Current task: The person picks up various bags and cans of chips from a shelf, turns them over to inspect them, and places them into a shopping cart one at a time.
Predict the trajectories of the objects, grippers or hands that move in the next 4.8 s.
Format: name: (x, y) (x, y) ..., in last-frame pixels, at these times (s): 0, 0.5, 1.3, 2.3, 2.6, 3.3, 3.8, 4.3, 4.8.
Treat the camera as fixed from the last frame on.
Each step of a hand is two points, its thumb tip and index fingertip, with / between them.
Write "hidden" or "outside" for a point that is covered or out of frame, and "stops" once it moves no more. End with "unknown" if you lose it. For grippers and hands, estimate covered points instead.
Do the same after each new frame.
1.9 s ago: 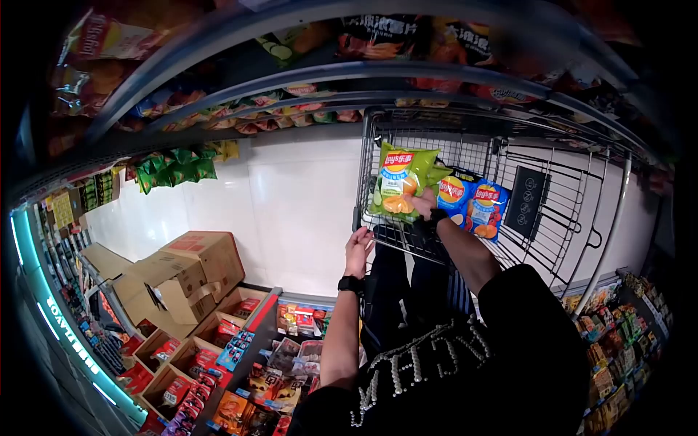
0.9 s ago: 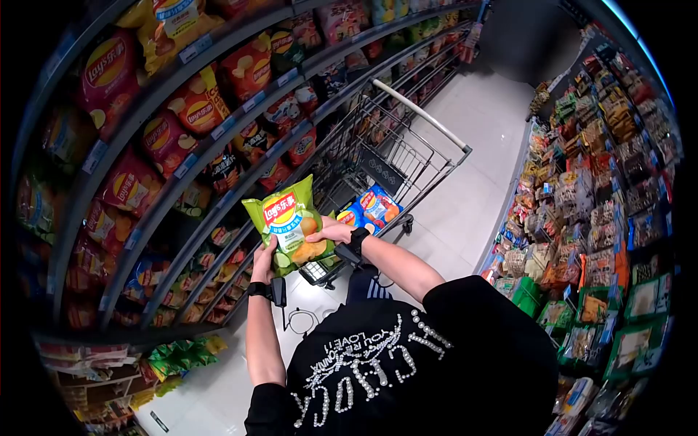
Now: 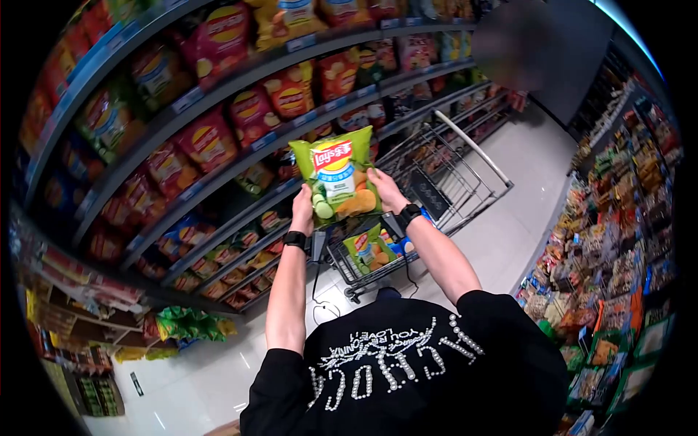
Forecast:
green Lay's cucumber chip bag: (337, 175) (322, 184) (272, 170) (144, 74) (143, 73) (147, 87) stops
green Lay's cucumber chip bag: (371, 250) (371, 250) (371, 250) (371, 250) (371, 250) (371, 250) (371, 250) (364, 249) (354, 242)
left hand: (305, 180)/(318, 180) (287, 189)/(302, 188) (267, 191)/(261, 173) (149, 105)/(129, 83) (147, 105)/(123, 75) (166, 161)/(160, 149) (331, 258)/(332, 251) (343, 271)/(345, 270) (341, 276)/(339, 275)
right hand: (368, 166)/(359, 167) (356, 171)/(345, 172) (306, 147)/(298, 149) (181, 83)/(145, 67) (183, 80)/(147, 66) (262, 165)/(249, 157) (389, 232)/(385, 232) (372, 244)/(376, 239) (361, 241)/(362, 238)

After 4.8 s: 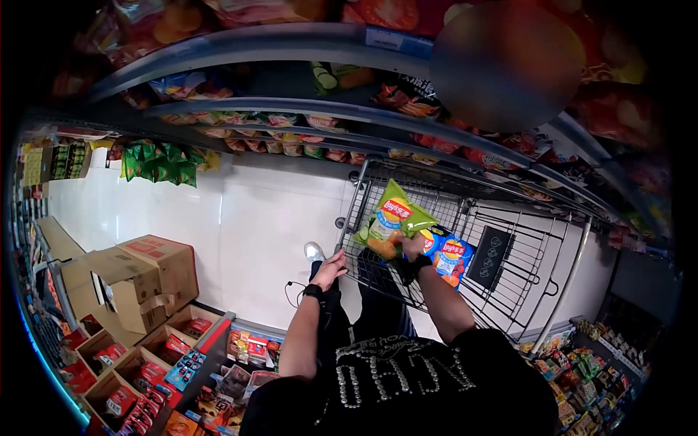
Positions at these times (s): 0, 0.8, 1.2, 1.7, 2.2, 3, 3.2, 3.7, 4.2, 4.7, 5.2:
green Lay's cucumber chip bag: (393, 220) (285, 221) (218, 258) (201, 261) (201, 260) (156, 260) (76, 239) hidden hidden hidden hidden
left hand: (343, 256)/(344, 247) (221, 241)/(229, 220) (199, 277)/(213, 239) (171, 246)/(186, 209) (157, 226)/(197, 216) (118, 262)/(148, 237) (102, 281)/(61, 185) unknown
right hand: (399, 232)/(403, 227) (314, 228)/(324, 222) (270, 239)/(272, 223) (259, 249)/(264, 205) (264, 257)/(265, 224) (218, 230)/(226, 199) (90, 207)/(117, 155) unknown

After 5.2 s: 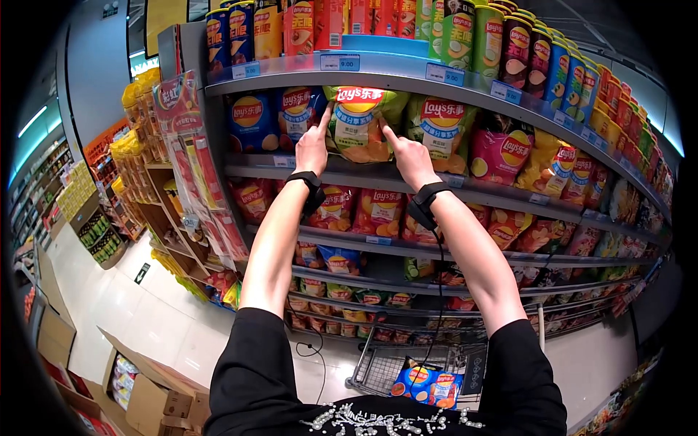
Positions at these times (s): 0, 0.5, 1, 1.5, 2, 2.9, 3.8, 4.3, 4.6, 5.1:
dark blue Lay's chip bag with black top: (416, 380) (416, 380) (416, 380) (416, 380) (416, 380) (410, 379) (377, 335) (361, 313) (347, 305) (278, 191)
left hand: (317, 137)/(330, 102) (322, 149)/(325, 118) (347, 152)/(321, 113) (347, 172)/(326, 135) (376, 363)/(378, 359) (379, 374)/(381, 372) (368, 336)/(364, 324) (342, 306)/(345, 304) (328, 300)/(331, 298) (263, 188)/(266, 186)
right hand: (402, 146)/(386, 122) (402, 158)/(388, 129) (393, 154)/(388, 127) (398, 179)/(398, 154) (421, 358)/(423, 354) (414, 380)/(418, 376) (387, 335)/(394, 332) (378, 313)/(384, 306) (364, 306)/(370, 299) (279, 230)/(299, 173)

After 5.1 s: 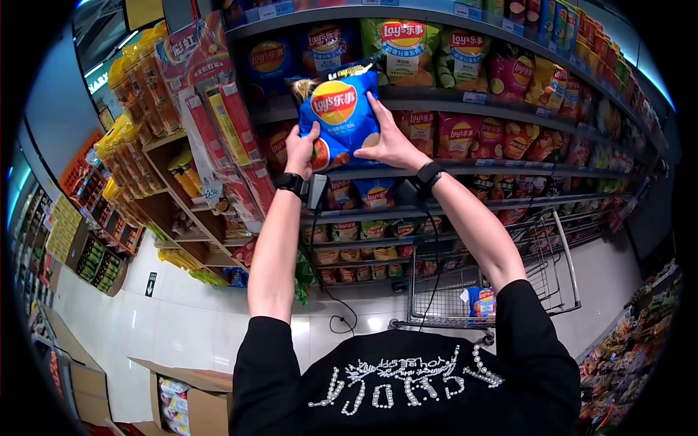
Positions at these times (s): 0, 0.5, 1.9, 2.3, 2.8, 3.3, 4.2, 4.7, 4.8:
dark blue Lay's chip bag with black top: (337, 118) (282, 63) (268, 65) stops
blue Lay's chip bag with white label: (481, 302) (481, 302) (481, 302) (481, 302) (484, 305) (476, 313) (447, 276) (400, 258) (391, 256)
left hand: (318, 118)/(315, 119) (285, 70)/(255, 55) (292, 150)/(273, 129) (386, 260)/(390, 254) (426, 288)/(425, 286) (438, 289)/(438, 289) (421, 274)/(422, 272) (379, 251)/(364, 248) (380, 248)/(375, 245)
right hand: (356, 151)/(371, 90) (301, 74)/(303, 33) (343, 151)/(336, 137) (444, 269)/(440, 268) (487, 299)/(489, 298) (492, 303)/(495, 306) (461, 269)/(464, 271) (413, 253)/(419, 256) (406, 250)/(411, 254)

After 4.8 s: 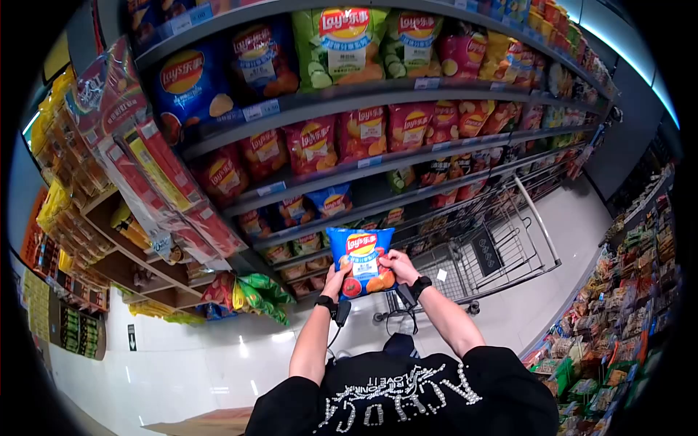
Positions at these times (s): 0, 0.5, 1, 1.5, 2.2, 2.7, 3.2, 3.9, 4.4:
blue Lay's chip bag with white label: (362, 261) (365, 254) (348, 241) (334, 233) (259, 126) (244, 63) (250, 60) stops
left hand: (351, 261)/(344, 256) (356, 254)/(345, 244) (329, 235)/(330, 230) (301, 221)/(317, 221) (262, 138)/(198, 105) (246, 60)/(215, 33) (243, 85)/(218, 42) (230, 113)/(220, 67) (229, 98)/(220, 57)
right hand: (379, 256)/(385, 259) (384, 249)/(397, 239) (370, 235)/(372, 231) (359, 223)/(360, 219) (288, 101)/(316, 68) (282, 97)/(269, 43) (292, 78)/(277, 39) (295, 68)/(283, 53) (296, 72)/(280, 40)

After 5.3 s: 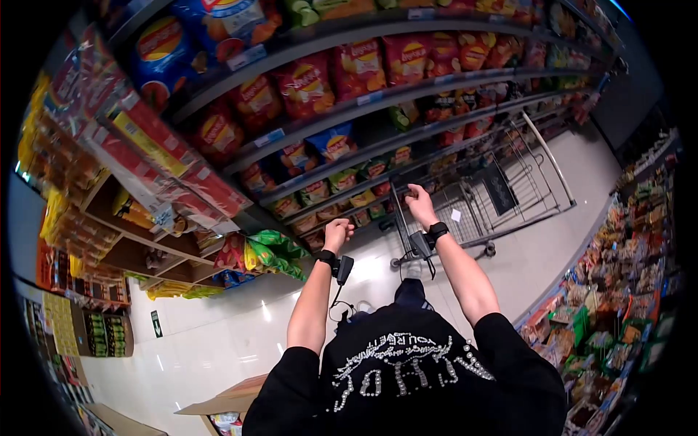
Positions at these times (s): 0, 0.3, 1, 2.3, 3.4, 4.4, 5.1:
blue Lay's chip can with yellow lid: outside outside outside outside hidden hidden (225, 78)
left hand: (344, 219)/(349, 218) (386, 245)/(390, 242) (434, 235)/(435, 233) (322, 191)/(325, 186) unknown
right hand: (408, 196)/(409, 184) (482, 255)/(483, 250) (495, 237)/(492, 230) (410, 161)/(409, 165) outside unknown

